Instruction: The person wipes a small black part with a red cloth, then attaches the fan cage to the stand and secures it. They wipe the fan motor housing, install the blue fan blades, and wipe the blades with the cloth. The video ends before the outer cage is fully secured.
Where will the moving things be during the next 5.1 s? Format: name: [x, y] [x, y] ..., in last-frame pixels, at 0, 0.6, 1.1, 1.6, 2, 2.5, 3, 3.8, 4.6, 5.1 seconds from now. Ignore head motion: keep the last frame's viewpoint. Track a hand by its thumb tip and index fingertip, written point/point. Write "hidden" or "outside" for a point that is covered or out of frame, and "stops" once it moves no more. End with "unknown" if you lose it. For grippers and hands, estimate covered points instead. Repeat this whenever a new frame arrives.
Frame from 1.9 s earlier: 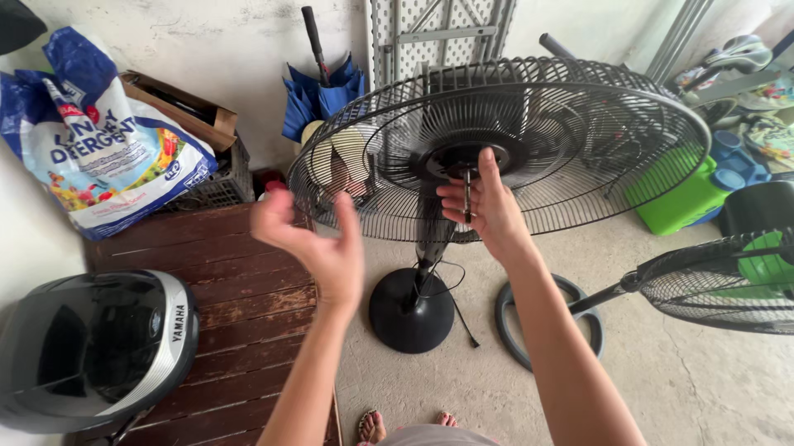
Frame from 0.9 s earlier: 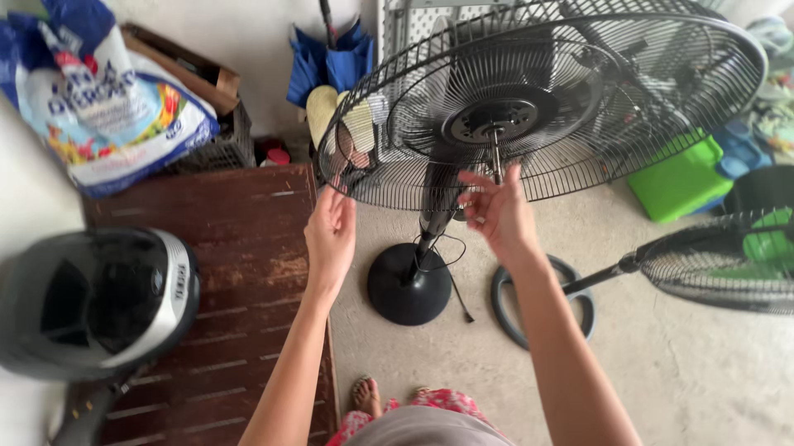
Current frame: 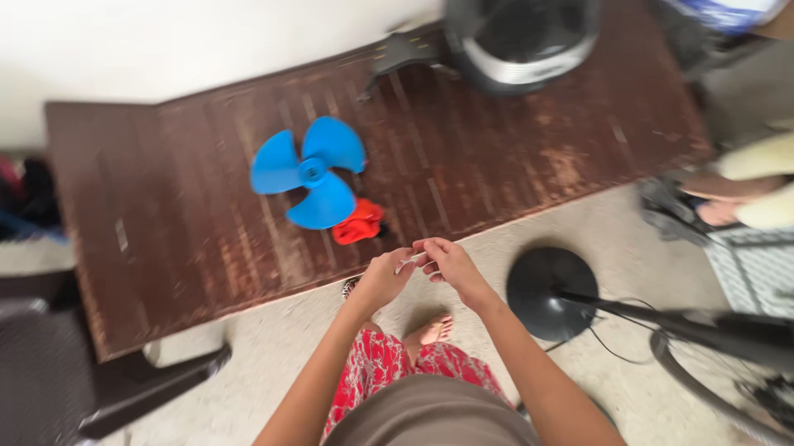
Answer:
black pedestal fan with rear wire cage: [751, 339] [751, 339] [751, 339] [751, 339] [751, 339] [751, 339] [751, 339] outside outside outside
blue three-blade fan propeller: [311, 171] [311, 171] [311, 171] [297, 171] [314, 149] [455, 207] [558, 290] [630, 304] [623, 278] [631, 289]
red cloth: [360, 222] [360, 222] [351, 222] [361, 207] [394, 185] [487, 236] [551, 328] outside outside outside
left hand: [412, 265]/[413, 251] [320, 251]/[324, 248] [325, 232]/[326, 235] [293, 200]/[297, 201] [262, 182]/[275, 192] [380, 183]/[359, 208] [522, 253]/[484, 262] [728, 300]/[726, 279] [730, 277]/[711, 253] [731, 290]/[697, 261]
right hand: [428, 244]/[415, 248] [363, 221]/[357, 218] [350, 203]/[357, 201] [369, 189]/[369, 186] [401, 172]/[404, 174] [460, 218]/[485, 211] [545, 310]/[554, 307] outside [773, 445]/outside outside

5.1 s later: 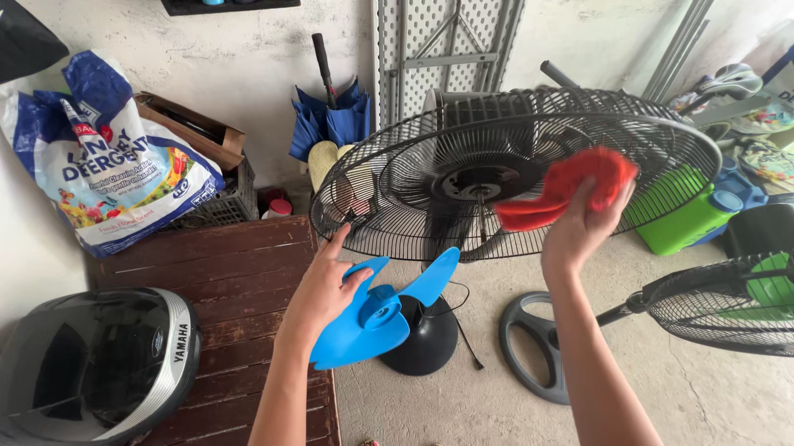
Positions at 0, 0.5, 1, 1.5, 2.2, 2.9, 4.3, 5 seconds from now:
black pedestal fan with rear wire cage: [488, 177] [478, 179] [495, 182] [497, 184] [490, 165] [491, 171] [489, 168] [339, 370]
blue three-blade fan propeller: [380, 308] [388, 312] [392, 315] [389, 315] [399, 311] [394, 320] [392, 318] [395, 362]
red cloth: [573, 188] [552, 178] [395, 211] [494, 233] [508, 203] [483, 239] [525, 232] [451, 288]
left hand: [372, 274]/[350, 285] [378, 276]/[359, 285] [384, 281]/[366, 287] [381, 280]/[365, 284] [387, 281]/[371, 293] [387, 283]/[365, 296] [390, 287]/[367, 300] [383, 335]/[369, 337]
right hand: [585, 180]/[596, 164] [492, 167]/[523, 129] [363, 238]/[351, 209] [480, 251]/[480, 241] [482, 213]/[502, 166] [523, 214]/[499, 209] [484, 234]/[510, 207] [449, 266]/[441, 271]

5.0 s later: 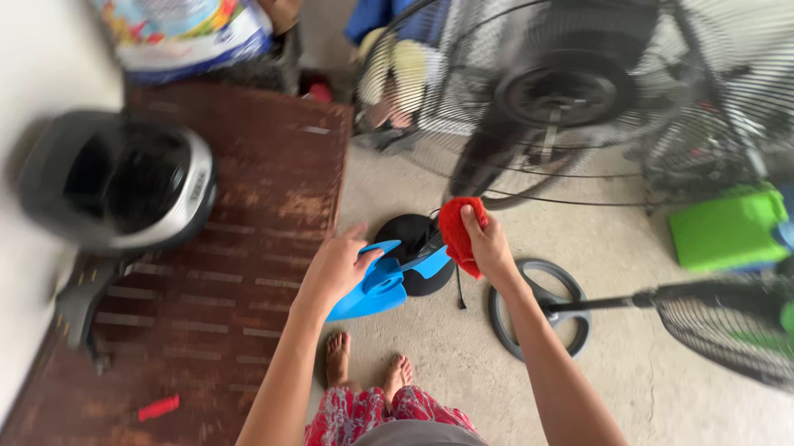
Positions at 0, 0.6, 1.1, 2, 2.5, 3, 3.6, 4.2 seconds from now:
black pedestal fan with rear wire cage: [564, 92] [564, 92] [564, 92] [564, 92] [564, 92] [564, 92] [564, 92] [596, 108]
blue three-blade fan propeller: [382, 281] [179, 405] outside [126, 441] [221, 347] [437, 286] [561, 224] [565, 193]
red cloth: [462, 233] [314, 321] [262, 353] [255, 345] [255, 345] [255, 345] hidden hidden
small black blade cap: hidden hidden [254, 397] [279, 360] [316, 342] [459, 337] [549, 283] hidden
left hand: [379, 253]/[365, 250] outside outside outside [124, 436]/[155, 428] [382, 302]/[387, 289] [528, 186]/[545, 159] [420, 86]/[436, 53]
right hand: [468, 210]/[457, 214] [313, 305]/[308, 303] [267, 358]/[266, 336] [263, 343]/[263, 348] [289, 327]/[301, 291] [449, 289]/[477, 271] [576, 244]/[573, 225] [583, 203]/[620, 193]

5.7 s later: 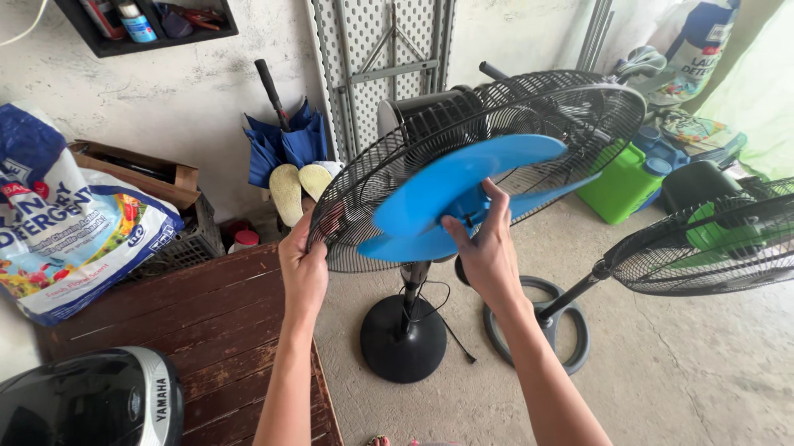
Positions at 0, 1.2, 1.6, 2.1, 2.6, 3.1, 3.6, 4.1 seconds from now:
black pedestal fan with rear wire cage: [459, 139] [480, 149] [468, 151] [456, 160] [453, 158] [453, 158] [453, 158] [457, 165]
blue three-blade fan propeller: [466, 203] [475, 209] [474, 213] [484, 247] [480, 241] [475, 244] [477, 245] [479, 236]
small black blade cap: [463, 270] [459, 277] [467, 274] [477, 303] hidden hidden hidden hidden
left hand: [320, 245]/[323, 202] [387, 202]/[373, 164] [389, 193]/[373, 159] [365, 200]/[369, 157] [354, 222]/[343, 191] [439, 245]/[443, 237] [431, 246]/[442, 227] [353, 195]/[328, 164]
right hand: [445, 218]/[489, 184] [444, 230]/[505, 193] [466, 215]/[492, 208] [461, 259]/[492, 230] [472, 262]/[505, 229] [465, 274]/[505, 239] [462, 269]/[498, 235] [447, 266]/[504, 215]

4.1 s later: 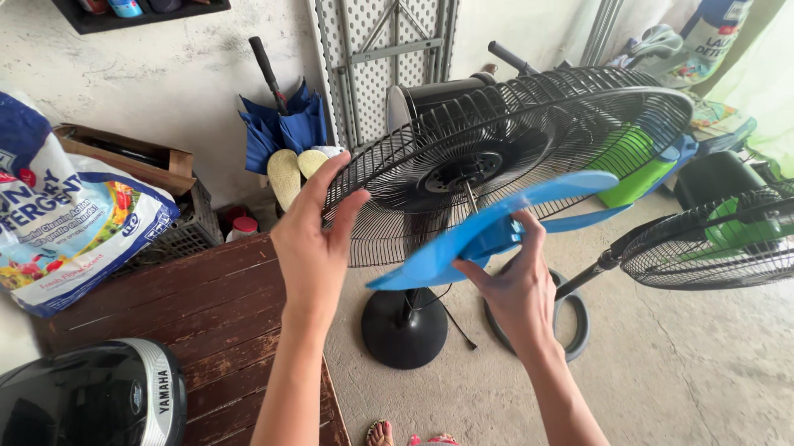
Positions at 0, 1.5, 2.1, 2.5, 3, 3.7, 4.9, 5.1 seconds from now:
blue three-blade fan propeller: [494, 235] [479, 211] [473, 208] [473, 208] [470, 200] [468, 203] [459, 203] [460, 202]
small black blade cap: hidden [502, 291] [509, 298] [476, 267] [490, 238] [470, 225] stops
left hand: [366, 191]/[340, 158] [371, 225]/[320, 202] [509, 307]/[504, 291] [470, 271]/[472, 258] [422, 252]/[418, 253] [397, 246]/[411, 244] [387, 245]/[399, 240] [386, 245]/[399, 240]
right hand: [459, 265]/[520, 214] [509, 227]/[497, 219] [524, 256]/[509, 260] [496, 265]/[482, 258] [491, 262]/[511, 234] [454, 239]/[487, 223] [463, 241]/[482, 227] [481, 239]/[481, 230]

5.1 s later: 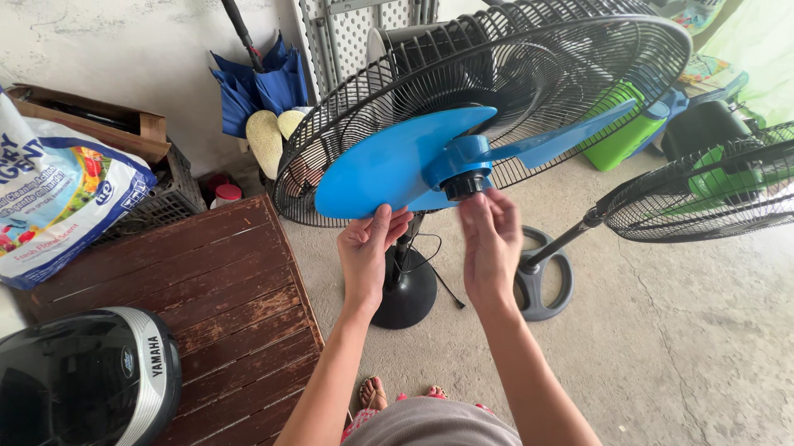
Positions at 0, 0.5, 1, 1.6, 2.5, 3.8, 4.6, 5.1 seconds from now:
left hand: [384, 208]/[396, 203] [384, 208]/[396, 204] [384, 208]/[397, 204] [385, 209]/[397, 203] [388, 209]/[400, 203] [384, 202]/[387, 192] [382, 201]/[386, 192] [378, 208]/[380, 216]
right hand: [484, 199]/[483, 191] [500, 199]/[493, 195] [506, 203]/[496, 196] [477, 184]/[477, 186] [492, 179]/[470, 190] [467, 182]/[474, 187] [481, 172]/[481, 180] [490, 187]/[478, 186]

